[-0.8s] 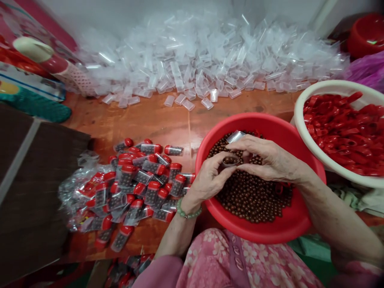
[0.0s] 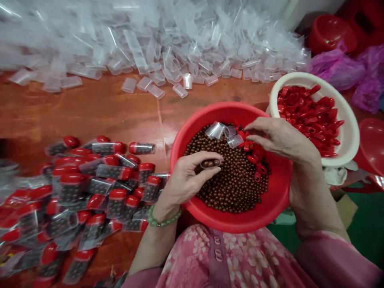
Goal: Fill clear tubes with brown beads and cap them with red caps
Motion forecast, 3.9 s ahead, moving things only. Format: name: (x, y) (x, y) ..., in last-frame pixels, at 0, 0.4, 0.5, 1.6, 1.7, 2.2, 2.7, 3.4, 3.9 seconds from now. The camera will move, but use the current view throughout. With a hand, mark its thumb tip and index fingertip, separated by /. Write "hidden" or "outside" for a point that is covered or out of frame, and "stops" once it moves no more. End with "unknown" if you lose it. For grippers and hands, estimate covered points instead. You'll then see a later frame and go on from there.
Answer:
clear tube filled with brown beads: (211, 164) (203, 152) (205, 153) (197, 159) (201, 162) (198, 157) (193, 159) (197, 159) (202, 158)
red plastic cap: hidden (247, 145) (246, 145) (253, 133) (248, 139) (220, 149) (220, 155) (221, 145) (196, 143)
left hand: (220, 166)/(221, 158) (215, 158)/(216, 150) (214, 157)/(216, 151) (209, 170)/(214, 152) (212, 172)/(216, 157) (216, 166)/(216, 148) (216, 163)/(215, 154) (216, 171)/(209, 150) (208, 169)/(216, 158)
right hand: (247, 135)/(240, 134) (250, 148)/(245, 146) (248, 147)/(246, 146) (250, 139)/(253, 135) (246, 146)/(251, 137) (225, 151)/(223, 146) (222, 158)/(226, 143) (222, 148)/(217, 133) (199, 145)/(185, 134)

